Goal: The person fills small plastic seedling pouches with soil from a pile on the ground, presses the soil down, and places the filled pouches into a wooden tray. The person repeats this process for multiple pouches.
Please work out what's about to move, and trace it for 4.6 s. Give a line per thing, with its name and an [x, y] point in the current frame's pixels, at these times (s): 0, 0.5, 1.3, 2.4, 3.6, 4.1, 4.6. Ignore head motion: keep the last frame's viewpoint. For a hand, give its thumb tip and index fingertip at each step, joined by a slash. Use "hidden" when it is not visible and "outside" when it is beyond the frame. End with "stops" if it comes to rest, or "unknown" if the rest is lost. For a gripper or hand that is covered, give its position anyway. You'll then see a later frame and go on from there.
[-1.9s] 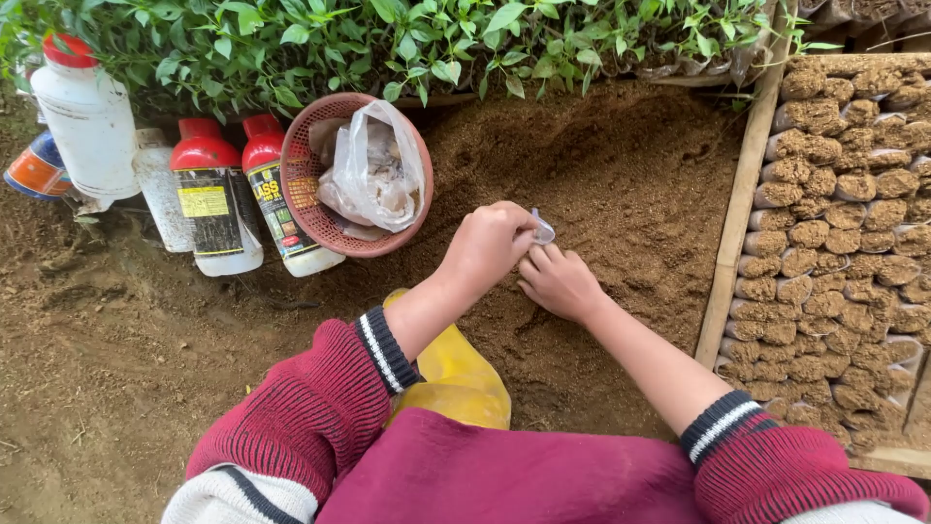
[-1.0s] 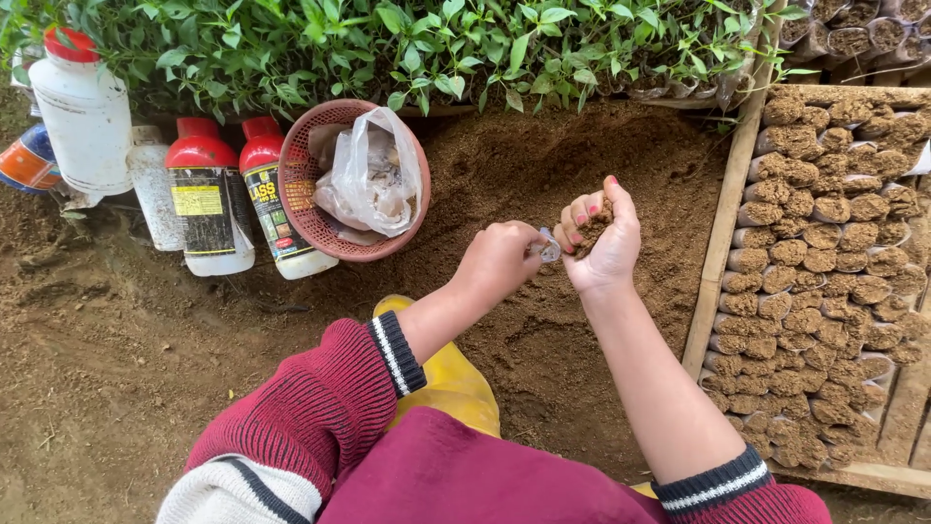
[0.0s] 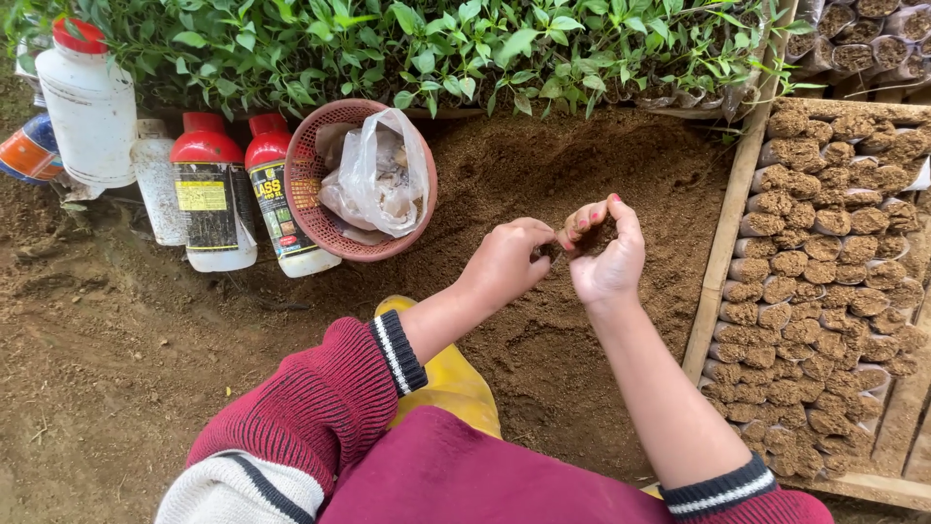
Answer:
left hand: [541, 260]/[551, 242] [552, 266]/[573, 245] [556, 264]/[569, 236] [549, 266]/[565, 222] [544, 268]/[550, 234] [554, 273]/[561, 236] [558, 277]/[562, 244]
right hand: [617, 197]/[602, 223] [562, 244]/[580, 239] [628, 196]/[613, 222] [604, 219]/[582, 249] [567, 280]/[583, 281] [648, 186]/[642, 234] [600, 191]/[588, 246]

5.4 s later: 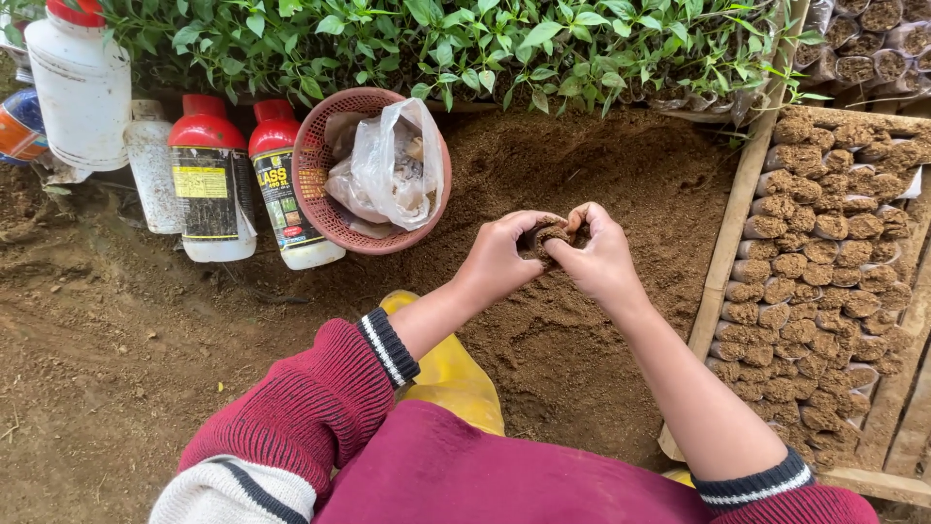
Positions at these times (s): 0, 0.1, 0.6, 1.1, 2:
right hand: [549, 246]/[573, 231] [549, 248]/[572, 232] [608, 208]/[586, 233] [540, 290]/[527, 233] [558, 308]/[553, 296]

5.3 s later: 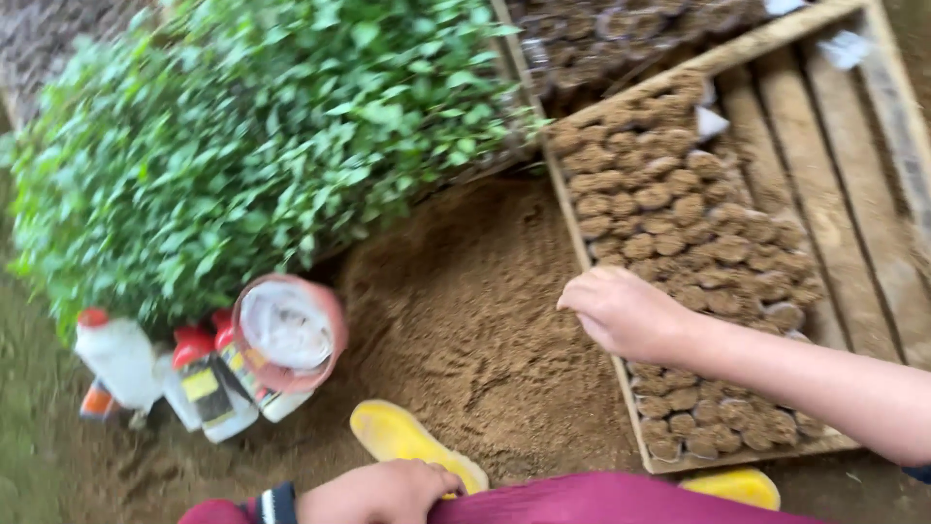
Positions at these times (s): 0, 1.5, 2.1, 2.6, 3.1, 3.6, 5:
small clear plastic seedling pouch: hidden [345, 337] [424, 357] [461, 349] [465, 339] [477, 319] [470, 332]
crumpled empty plastic pouches: hidden [340, 347] [418, 361] [436, 344] [435, 342] [436, 368] [425, 351]
left hand: [434, 522]/[458, 499] outside [437, 359]/[434, 336] [456, 345]/[452, 329] [449, 354]/[451, 331] [436, 347]/[435, 370] [443, 343]/[454, 335]
right hand: [583, 315]/[567, 310] [362, 347]/[349, 338] [452, 378]/[433, 358] [477, 336]/[472, 311] [480, 333]/[480, 327] [493, 319]/[497, 316] [486, 321]/[485, 321]

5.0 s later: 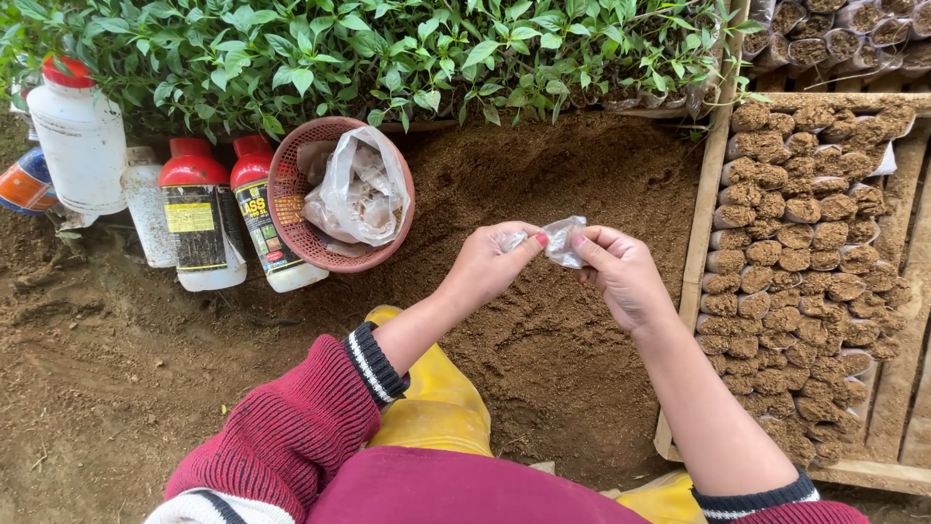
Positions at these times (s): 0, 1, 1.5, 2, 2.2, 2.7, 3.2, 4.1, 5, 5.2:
small clear plastic seedling pouch: [563, 240] [504, 245] [499, 251] [499, 250] [499, 246] [496, 236] [496, 248] [505, 241] [499, 234] [507, 232]
crumpled empty plastic pouches: [511, 240] [466, 241] [460, 242] [465, 235] [470, 235] [474, 220] [486, 224] [482, 225] [474, 228] [476, 232]
left hand: [538, 239]/[548, 236] [484, 248]/[484, 248] [484, 257]/[471, 257] [491, 249]/[471, 255] [486, 248]/[469, 254] [484, 235]/[476, 237] [492, 244]/[484, 237] [492, 235]/[491, 245] [492, 236]/[500, 245] [484, 238]/[497, 228]
right hand: [581, 236]/[573, 236] [607, 167]/[601, 145] [658, 156]/[662, 130] [602, 163]/[611, 147] [533, 205]/[549, 190] [529, 216]/[540, 239] [542, 169]/[534, 212] [554, 165]/[539, 207] [520, 234]/[527, 231] [517, 241]/[523, 231]

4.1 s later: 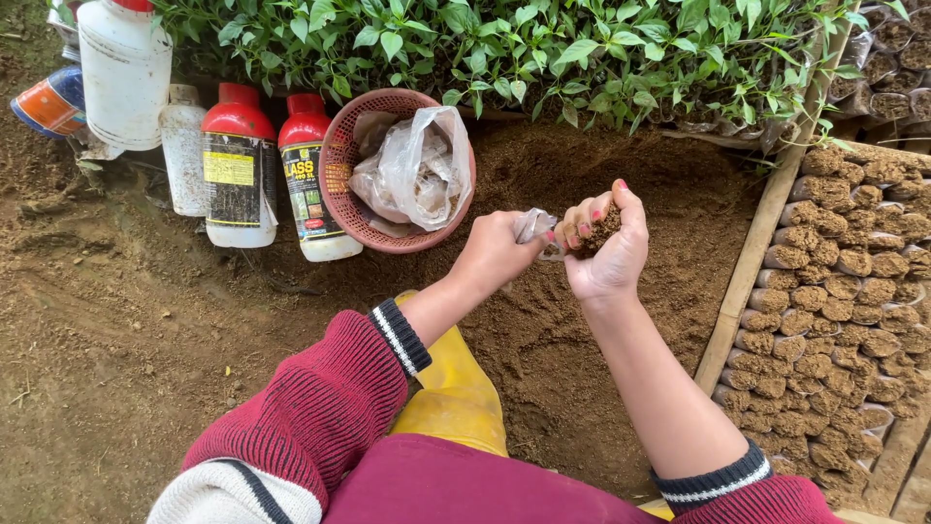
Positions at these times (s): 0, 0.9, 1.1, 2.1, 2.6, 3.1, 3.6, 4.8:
small clear plastic seedling pouch: [551, 246] [549, 239] [554, 237] [561, 241] [558, 246] [555, 244] [557, 248] [581, 242]
crumpled empty plastic pouches: [531, 226] [524, 228] [527, 232] [535, 243] [532, 259] [530, 274] [527, 235] [544, 251]
left hand: [540, 238]/[535, 248] [541, 239]/[547, 250] [533, 240]/[548, 232] [553, 244]/[552, 227] [538, 248]/[537, 243] [546, 263]/[546, 255] [543, 238]/[547, 236] [550, 263]/[580, 206]
right hand: [627, 181]/[604, 220] [567, 241]/[572, 240] [562, 248]/[567, 239] [569, 254]/[574, 244] [564, 253]/[573, 243] [560, 249]/[569, 239] [597, 211]/[597, 216] [591, 254]/[598, 224]

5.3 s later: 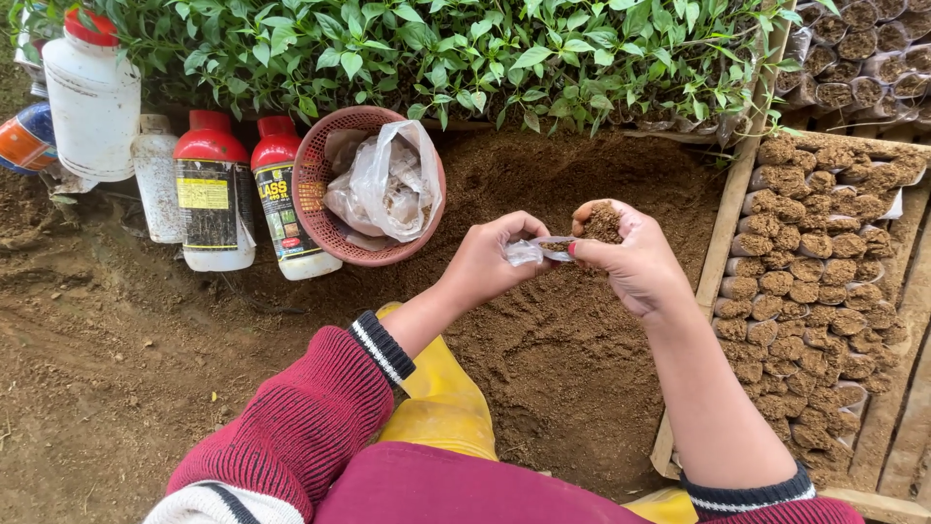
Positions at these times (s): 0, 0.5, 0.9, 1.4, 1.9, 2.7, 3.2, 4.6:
small clear plastic seedling pouch: [556, 249] [567, 249] [560, 252] [554, 247] [569, 251] [566, 244] [540, 230] [562, 247]
crumpled empty plastic pouches: [521, 253] [524, 254] [525, 255] [525, 258] [531, 257] [535, 261] [504, 241] [523, 256]
left hand: [550, 267]/[549, 241] [554, 263]/[557, 241] [551, 264]/[553, 245] [549, 268]/[557, 238] [558, 268]/[561, 248] [562, 275]/[568, 229] [536, 249]/[533, 215] [550, 258]/[556, 233]
right hand: [564, 247]/[577, 216] [638, 168]/[624, 209] [627, 168]/[618, 217] [567, 249]/[565, 235] [638, 185]/[611, 203] [576, 255]/[575, 231] [602, 216]/[614, 217] [613, 177]/[606, 206]

